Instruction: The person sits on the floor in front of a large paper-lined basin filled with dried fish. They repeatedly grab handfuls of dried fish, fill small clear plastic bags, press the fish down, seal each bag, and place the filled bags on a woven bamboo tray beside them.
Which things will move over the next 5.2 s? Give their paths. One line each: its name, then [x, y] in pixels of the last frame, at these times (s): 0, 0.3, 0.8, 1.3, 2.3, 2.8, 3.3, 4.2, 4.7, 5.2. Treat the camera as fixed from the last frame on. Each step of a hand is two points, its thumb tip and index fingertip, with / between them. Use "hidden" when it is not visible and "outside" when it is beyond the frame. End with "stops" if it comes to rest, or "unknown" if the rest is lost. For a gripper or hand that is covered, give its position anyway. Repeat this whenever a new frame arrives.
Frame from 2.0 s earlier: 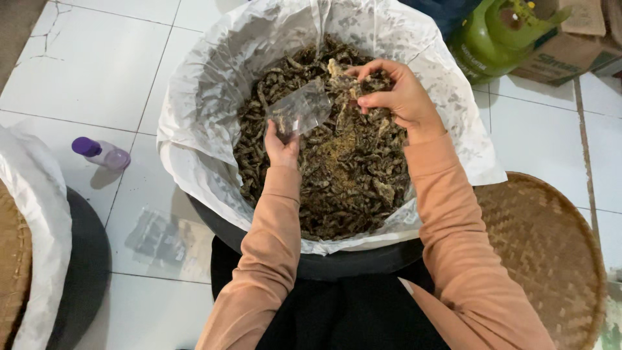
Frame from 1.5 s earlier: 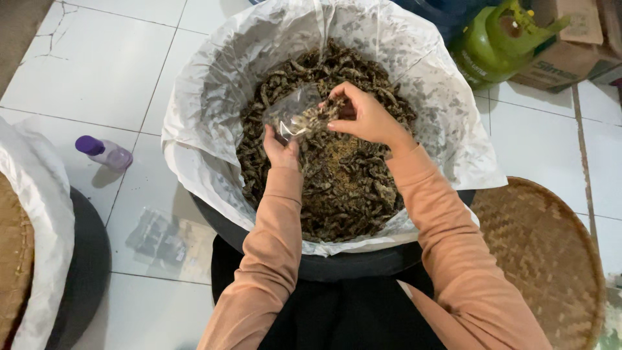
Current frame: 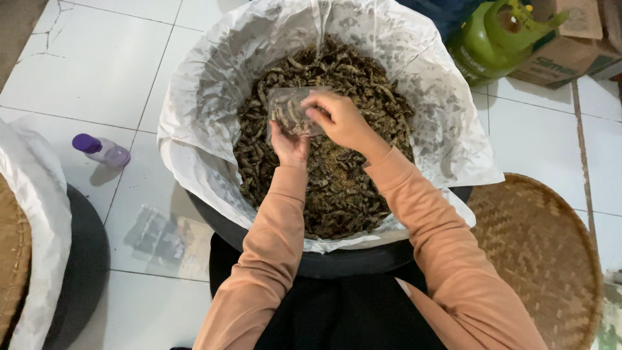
small clear plastic bag: [295, 111] [281, 107] [293, 109] [312, 114] [311, 108] [338, 113] [469, 161] [487, 318] [506, 327] [506, 327]
handful of dried fish: [293, 115] [280, 114] [287, 121] hidden hidden hidden hidden hidden hidden hidden
left hand: [271, 122]/[284, 105] [255, 121]/[263, 103] [261, 123]/[271, 106] [283, 126]/[297, 110] [286, 109]/[301, 102] [313, 109]/[332, 104] [447, 151]/[462, 153] [191, 243]/[174, 238] [208, 241]/[157, 237] [172, 236]/[143, 244]
right hand: [309, 117]/[306, 111] [349, 83]/[348, 72] [361, 146]/[365, 127] [327, 99]/[353, 73] [344, 114]/[340, 109] [356, 136]/[353, 136] [465, 200]/[482, 169] [496, 322]/[518, 318] [448, 192]/[463, 175] [352, 171]/[352, 148]

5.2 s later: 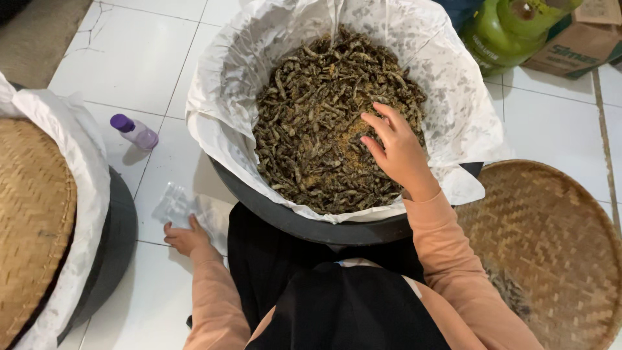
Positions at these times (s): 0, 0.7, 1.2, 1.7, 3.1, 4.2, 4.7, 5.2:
small clear plastic bag: hidden [171, 261] [172, 267] [183, 259] [400, 94] [282, 106] [296, 106] [308, 104]
left hand: [194, 212]/[167, 218] [209, 251]/[177, 255] [205, 252]/[178, 267] [193, 258]/[178, 255] [411, 160]/[417, 137] [238, 103]/[240, 104] [252, 108]/[267, 114] [267, 110]/[287, 107]
right hand: [362, 139]/[363, 116] [391, 155]/[391, 136] [393, 155]/[393, 137] [396, 157]/[396, 138] [418, 159]/[423, 132] [329, 95]/[318, 83] [340, 63]/[353, 31] [360, 57]/[369, 23]

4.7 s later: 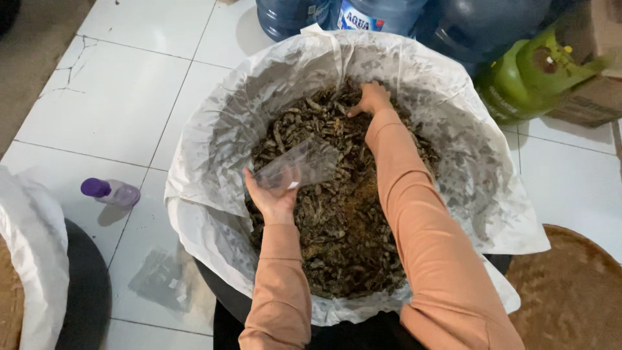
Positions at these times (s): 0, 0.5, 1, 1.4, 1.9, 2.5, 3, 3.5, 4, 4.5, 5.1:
small clear plastic bag: [296, 165] [310, 162] [324, 165] [330, 152] [316, 154] [314, 149] [325, 156] [299, 155] [307, 157] [316, 168] [287, 152]
handful of dried fish: hidden [390, 97] [359, 143] [392, 106] [340, 138] [365, 128] [318, 151] hidden hidden hidden hidden
left hand: [247, 172]/[264, 172] [263, 170]/[286, 163] [281, 171]/[304, 163] [279, 169]/[306, 153] [265, 179]/[294, 157] [262, 178]/[291, 153] [279, 159]/[299, 143] [263, 160]/[275, 146] [272, 165]/[286, 151] [286, 165]/[300, 154] [255, 163]/[263, 154]
right hand: [345, 117]/[360, 81] [371, 125]/[381, 87] [348, 166]/[356, 123] [400, 104]/[388, 96] [345, 139]/[348, 129] [367, 131]/[384, 124] [355, 172]/[343, 164] [341, 134]/[355, 104] [374, 137]/[379, 132] [338, 170]/[326, 155] [342, 152]/[354, 131]

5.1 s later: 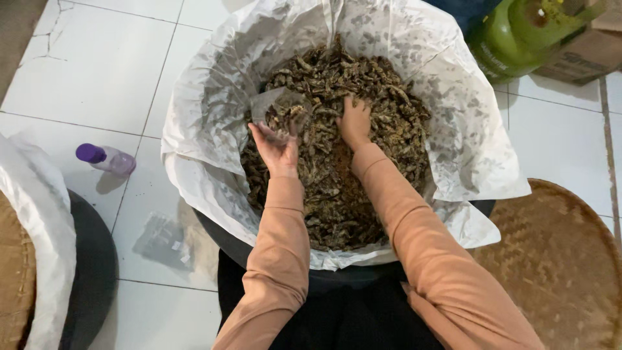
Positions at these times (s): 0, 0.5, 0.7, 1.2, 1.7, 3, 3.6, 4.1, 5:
small clear plastic bag: [280, 114] [290, 118] [301, 124] [299, 119] [294, 111] [350, 134] [566, 246] outside outside
left hand: [248, 125]/[256, 117] [264, 120]/[277, 112] [280, 121]/[296, 115] [280, 120]/[294, 107] [280, 116]/[296, 103] [333, 126]/[351, 124] [504, 218]/[520, 227] [452, 242]/[456, 225] [207, 249]/[194, 240]
right hand: [334, 112]/[346, 91] [345, 103]/[353, 88] [321, 137]/[319, 118] [343, 128]/[342, 122] [329, 131]/[321, 117] [374, 146]/[372, 138] [525, 270]/[552, 237] outside outside

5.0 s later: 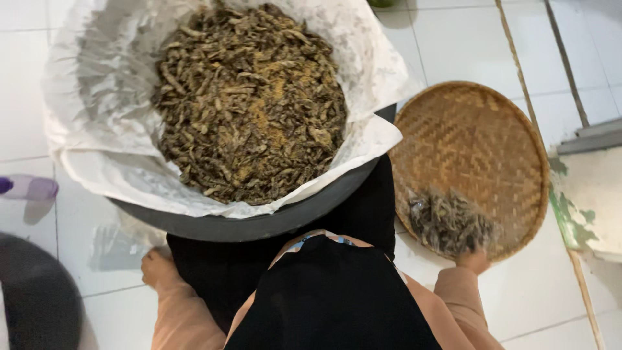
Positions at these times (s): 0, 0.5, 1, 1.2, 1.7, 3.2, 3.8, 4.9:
small clear plastic bag: hidden [135, 231] [96, 195] [196, 129] [296, 65] [183, 93] [211, 86] [214, 77]
handful of dried fish: hidden hidden hidden hidden hidden hidden outside [212, 33]
left hand: [158, 241]/[144, 237] [128, 233]/[133, 230] [124, 179]/[125, 185] [209, 130]/[205, 122] [338, 142]/[343, 134] [147, 118]/[163, 110] [176, 108]/[193, 99] [185, 103]/[198, 83]
right hand: [471, 238]/[480, 229] [522, 253]/[527, 250] [381, 118]/[380, 113] [272, 151]/[257, 138] [334, 114]/[328, 79] [214, 67]/[189, 38] outside [221, 45]/[214, 36]

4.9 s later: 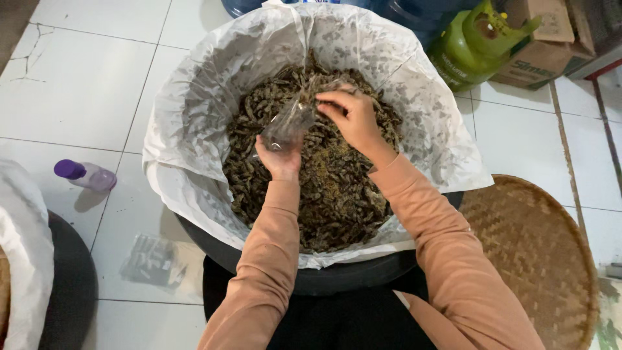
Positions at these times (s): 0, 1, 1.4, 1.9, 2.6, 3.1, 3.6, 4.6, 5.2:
small clear plastic bag: [292, 122] [283, 126] [258, 130] [270, 127] [273, 129] [241, 123] [254, 130] [275, 124] [279, 121]
handful of dried fish: [319, 93] [282, 133] [257, 138] [266, 137] hidden hidden hidden hidden hidden
left hand: [259, 137]/[274, 123] [239, 143]/[263, 123] [227, 148]/[244, 131] [238, 144]/[253, 126] [236, 143]/[251, 127] [213, 144]/[221, 126] [208, 133]/[224, 119] [246, 130]/[259, 117] [251, 124]/[268, 113]
right hand: [322, 105]/[319, 95] [310, 90]/[313, 77] [295, 146]/[301, 104] [329, 127]/[327, 122] [308, 130]/[294, 127] [280, 118]/[279, 84] [264, 132]/[249, 110] [298, 121]/[286, 109] [305, 130]/[287, 122]

